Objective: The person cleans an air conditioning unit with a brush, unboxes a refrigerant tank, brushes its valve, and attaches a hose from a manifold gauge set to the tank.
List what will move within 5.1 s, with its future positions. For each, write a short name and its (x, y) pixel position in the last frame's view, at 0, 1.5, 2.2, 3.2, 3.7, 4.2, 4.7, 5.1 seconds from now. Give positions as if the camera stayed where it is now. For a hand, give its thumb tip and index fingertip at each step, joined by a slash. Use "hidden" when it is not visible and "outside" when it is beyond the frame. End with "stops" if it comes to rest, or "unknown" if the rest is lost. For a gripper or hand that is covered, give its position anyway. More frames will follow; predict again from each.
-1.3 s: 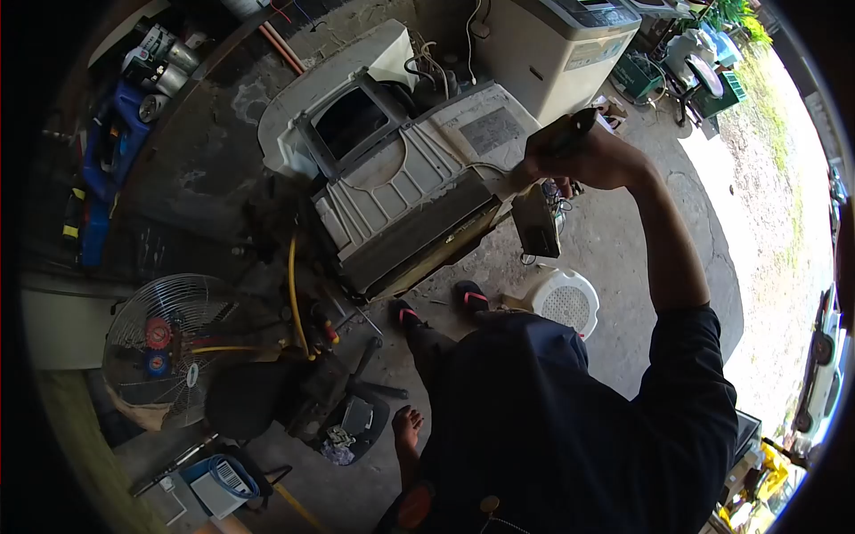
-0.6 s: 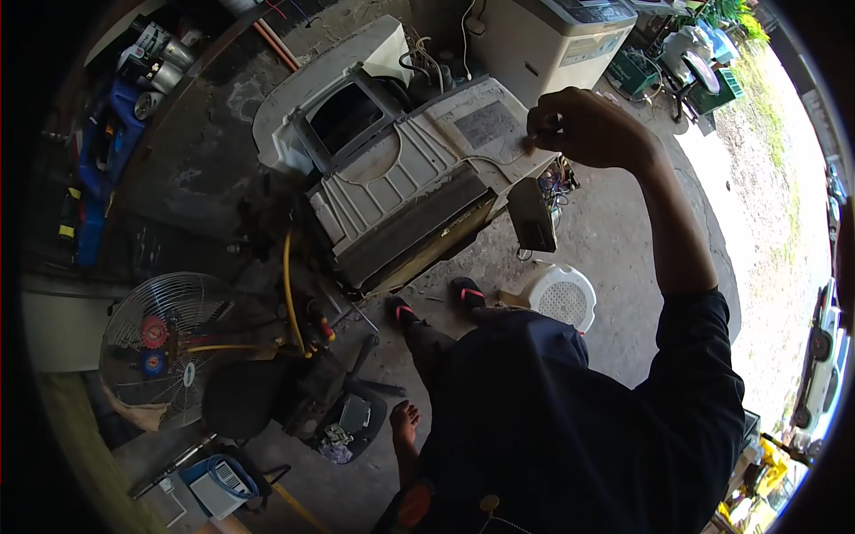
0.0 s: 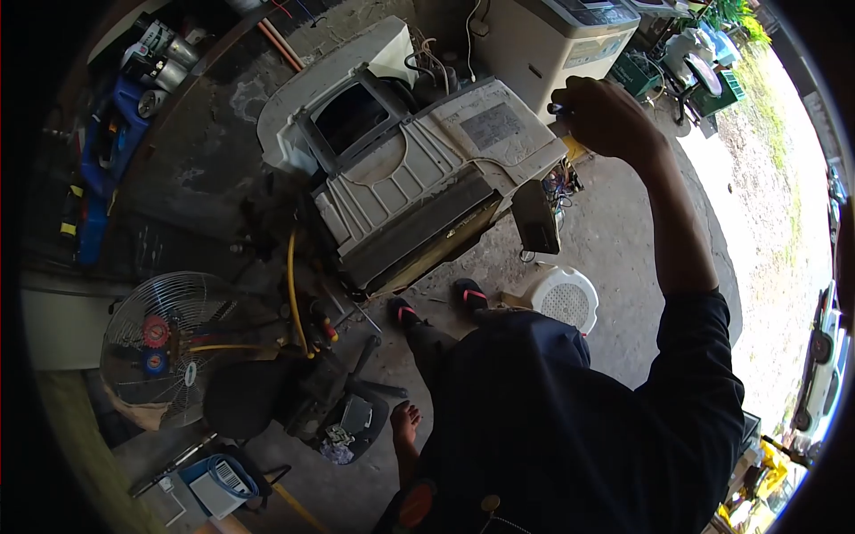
paintbrush with dark handle: (566, 123) (405, 156) (342, 210) (296, 145) (298, 120) (384, 65) (370, 75) (346, 27)
left hand: (407, 401)/(408, 399) (420, 409)/(422, 407) (414, 401)/(415, 399) (443, 415)/(445, 412) (450, 418)/(451, 414) (434, 419)/(435, 416) (453, 435)/(457, 432) (448, 433)/(450, 431)
right hand: (559, 114)/(560, 108) (382, 191)/(386, 185) (349, 231)/(354, 232) (294, 147)/(306, 141) (301, 142)/(317, 138) (399, 74)/(410, 71) (377, 87)/(376, 94) (339, 34)/(338, 36)

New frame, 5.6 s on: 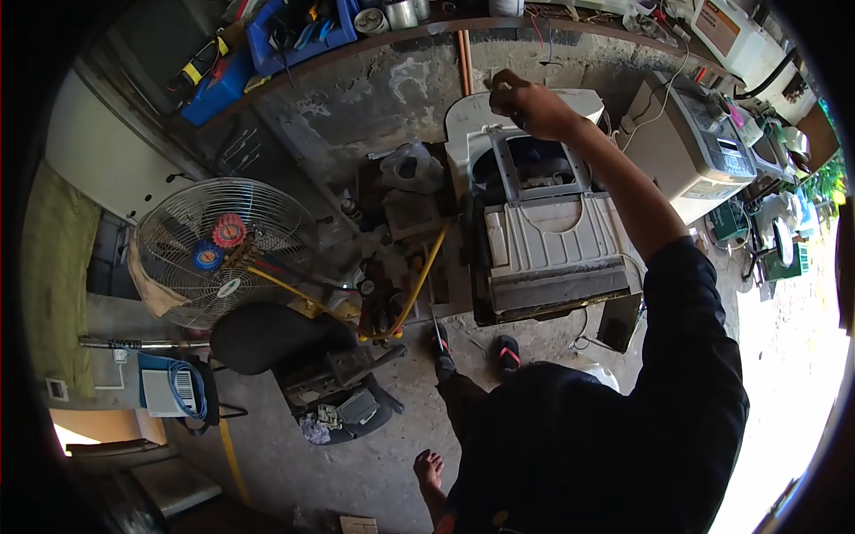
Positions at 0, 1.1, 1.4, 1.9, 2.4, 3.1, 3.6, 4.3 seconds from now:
paintbrush with dark handle: (509, 101) (556, 95) (570, 93) (564, 111) (497, 110) (467, 112) (459, 119) (539, 65)
left hand: (428, 452)/(428, 449) (421, 450)/(422, 448) (429, 452)/(428, 448) (417, 441)/(418, 439) (423, 444)/(424, 442) (415, 443)/(415, 441) (431, 452)/(429, 447) (418, 437)/(419, 434)
right hand: (508, 116)/(506, 109) (566, 104)/(571, 100) (563, 113)/(573, 121) (567, 119)/(570, 122) (490, 122)/(485, 127) (457, 114)/(458, 128) (454, 124)/(452, 128) (530, 67)/(545, 71)

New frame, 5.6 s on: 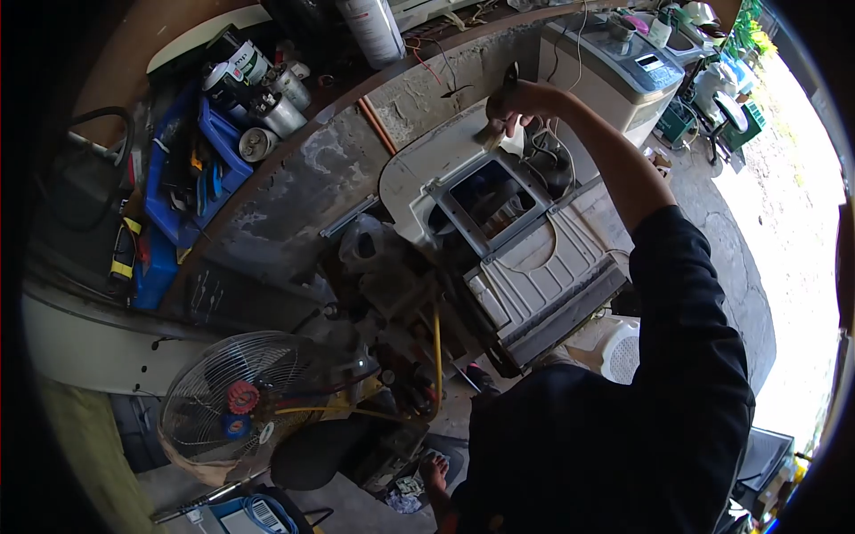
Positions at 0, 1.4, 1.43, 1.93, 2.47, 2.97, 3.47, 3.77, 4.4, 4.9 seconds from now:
paintbrush with dark handle: (501, 107) (469, 95) (485, 82) (699, 162) (583, 386) (429, 351) hidden hidden hidden hidden
left hand: (430, 454)/(435, 454) (494, 444)/(494, 443) (491, 443)/(491, 442) (481, 424)/(482, 422) (449, 447)/(452, 446) (469, 502)/(469, 500) (395, 474)/(400, 471) (256, 435)/(265, 410) (245, 434)/(271, 425) (247, 434)/(271, 426)
right hand: (494, 114)/(497, 123) (461, 101)/(461, 106) (483, 89)/(482, 92) (693, 130)/(695, 157) (566, 393)/(571, 391) (425, 358)/(426, 348) (526, 404)/(522, 397) (569, 402)/(568, 402) (564, 410)/(564, 406) (564, 414)/(563, 413)

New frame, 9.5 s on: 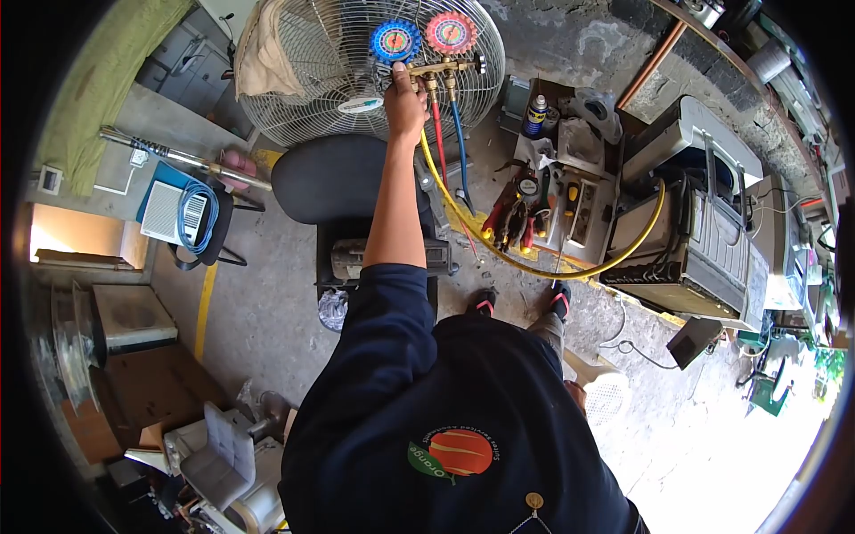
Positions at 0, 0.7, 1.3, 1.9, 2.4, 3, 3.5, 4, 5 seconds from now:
left hand: (397, 64)/(422, 88) (396, 63)/(423, 84) (396, 63)/(423, 85) (408, 120)/(433, 128) (410, 292)/(405, 286) (424, 464)/(425, 464) (323, 379)/(324, 377) (317, 292)/(313, 276) (245, 343)/(243, 354)
right hand: (565, 380)/(562, 379) (565, 380)/(563, 379) (566, 379)/(564, 378) (568, 384)/(564, 384) (569, 385)/(566, 382) (546, 331)/(545, 330) (346, 262)/(355, 247) (351, 242)/(363, 250) (354, 261)/(376, 260)

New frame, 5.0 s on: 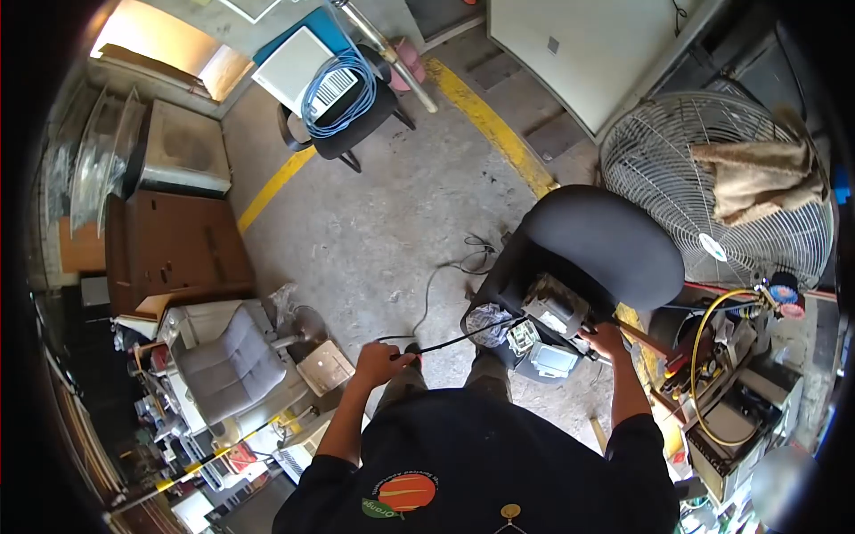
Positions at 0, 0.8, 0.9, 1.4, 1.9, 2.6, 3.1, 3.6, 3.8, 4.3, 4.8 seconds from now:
grey vacuum pump with power cord: (568, 318) (529, 315) (500, 308) (399, 220) (380, 205) (457, 255) (469, 242) (458, 250) (451, 260) (442, 277) (461, 247)
left hand: (414, 359)/(396, 361) (354, 238)/(340, 246) (330, 203)/(317, 214) (251, 240)/(246, 243) (261, 173)/(259, 179) (377, 228)/(380, 233) (290, 257)/(289, 260) (312, 242)/(312, 246) (348, 221)/(349, 224) (458, 252)/(467, 251) (408, 204)/(405, 207)
right hand: (578, 333)/(592, 342) (529, 316)/(548, 343) (506, 298)/(520, 328) (382, 211)/(392, 238) (341, 188)/(357, 212) (463, 232)/(450, 246) (480, 231)/(467, 240) (467, 242)/(453, 250) (458, 255)/(442, 261) (437, 274)/(424, 279) (467, 237)/(454, 247)

